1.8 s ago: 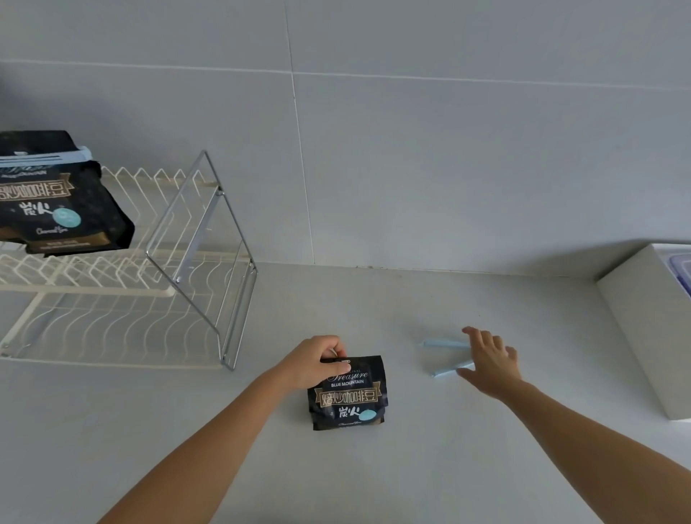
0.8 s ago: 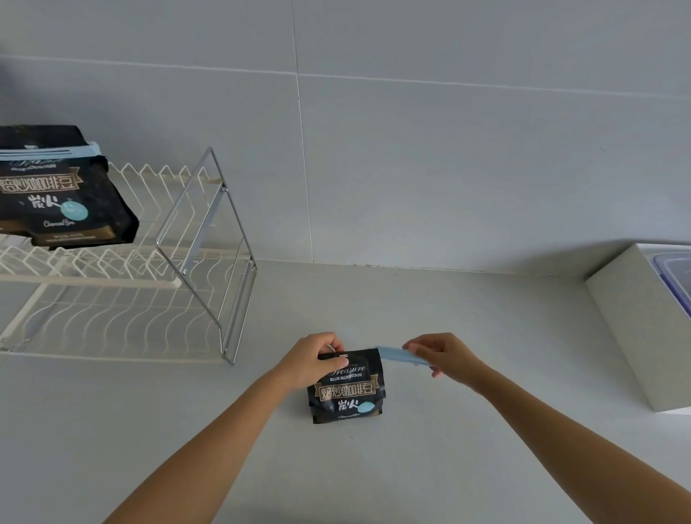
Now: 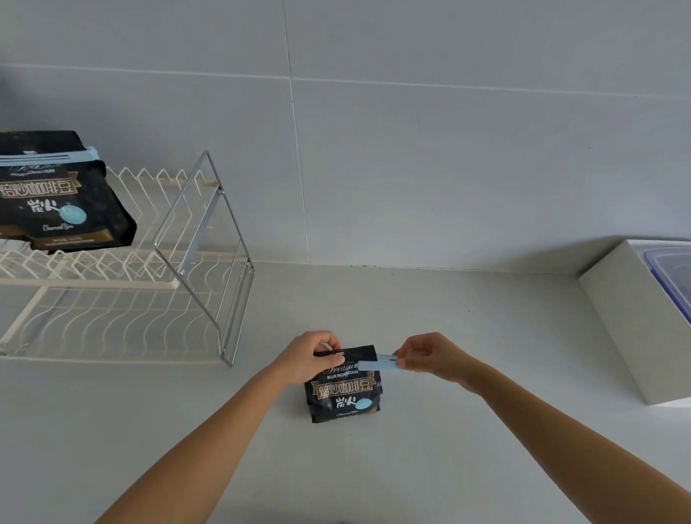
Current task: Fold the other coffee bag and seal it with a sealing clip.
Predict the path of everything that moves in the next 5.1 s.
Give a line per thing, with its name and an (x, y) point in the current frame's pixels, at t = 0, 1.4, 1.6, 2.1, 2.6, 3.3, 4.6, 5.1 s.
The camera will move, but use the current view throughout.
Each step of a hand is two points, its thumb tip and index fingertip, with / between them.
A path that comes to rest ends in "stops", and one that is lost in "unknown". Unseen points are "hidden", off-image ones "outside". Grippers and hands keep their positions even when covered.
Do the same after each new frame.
light blue sealing clip: (387, 363) (330, 372) (331, 370) (324, 366) (327, 365) (325, 369) (326, 362) (326, 358)
left hand: (344, 357)/(339, 355) (342, 354)/(341, 351) (342, 354)/(341, 355) (305, 373)/(307, 367) (301, 370)/(303, 367) (295, 378)/(303, 370) (297, 366)/(298, 364) (308, 357)/(302, 349)
right hand: (394, 364)/(398, 363) (333, 374)/(330, 339) (333, 371)/(331, 341) (329, 364)/(330, 345) (331, 363)/(327, 348) (300, 376)/(319, 375) (296, 363)/(310, 360) (300, 358)/(308, 347)

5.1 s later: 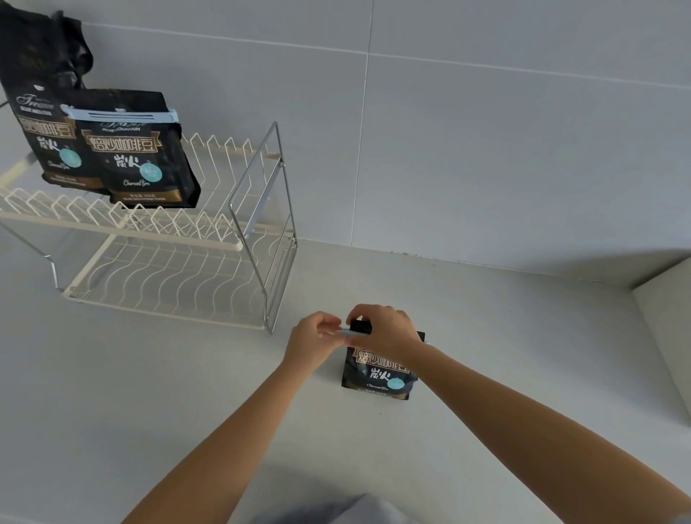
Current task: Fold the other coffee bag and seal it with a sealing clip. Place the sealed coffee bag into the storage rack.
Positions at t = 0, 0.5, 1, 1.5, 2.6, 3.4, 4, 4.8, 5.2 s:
black coffee bag: (381, 364) (382, 358) (391, 360) (389, 356) (382, 350) (385, 346) (385, 346) (382, 322) (343, 220)
light blue sealing clip: (367, 336) (387, 337) (402, 342) (388, 344) (377, 334) (380, 334) (386, 335) (386, 301) (343, 187)
left hand: (350, 333)/(343, 325) (358, 325)/(359, 327) (412, 327)/(411, 324) (404, 327)/(405, 329) (355, 324)/(362, 319) (375, 317)/(374, 307) (371, 324)/(369, 313) (365, 327)/(357, 314) (319, 224)/(314, 217)
right hand: (343, 332)/(350, 323) (396, 326)/(395, 326) (416, 338)/(415, 323) (414, 349)/(416, 343) (364, 318)/(361, 318) (387, 335)/(384, 308) (404, 344)/(408, 325) (403, 339)/(405, 329) (379, 229)/(372, 229)

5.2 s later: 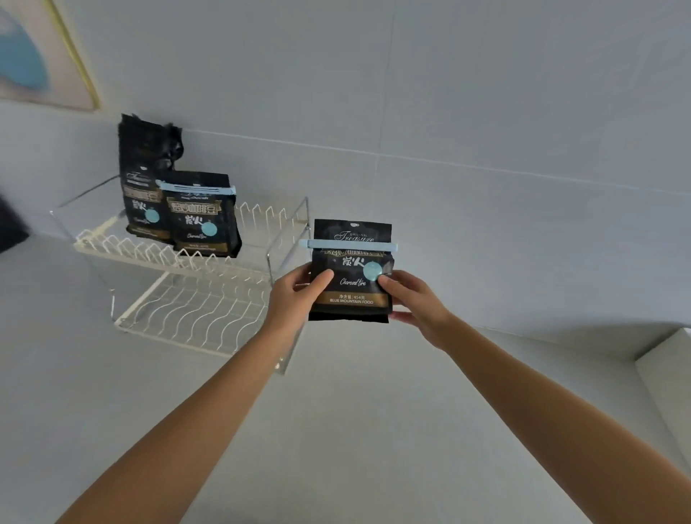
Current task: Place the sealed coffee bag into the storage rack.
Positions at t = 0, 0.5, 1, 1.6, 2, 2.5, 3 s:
black coffee bag: (351, 270) (235, 150) (248, 192) (257, 229) (253, 233) (257, 229) (258, 228)
light blue sealing clip: (352, 245) (231, 118) (244, 171) (259, 216) (255, 220) (254, 215) (256, 214)
left hand: (332, 271)/(329, 266) (202, 149)/(201, 139) (226, 202)/(216, 184) (236, 236)/(225, 217) (236, 237)/(218, 217) (228, 225)/(213, 209) (234, 215)/(223, 203)
right hand: (378, 278)/(374, 280) (262, 165)/(269, 162) (268, 206)/(286, 176) (270, 236)/(287, 216) (269, 217)/(280, 214) (274, 213)/(287, 198) (275, 213)/(291, 198)

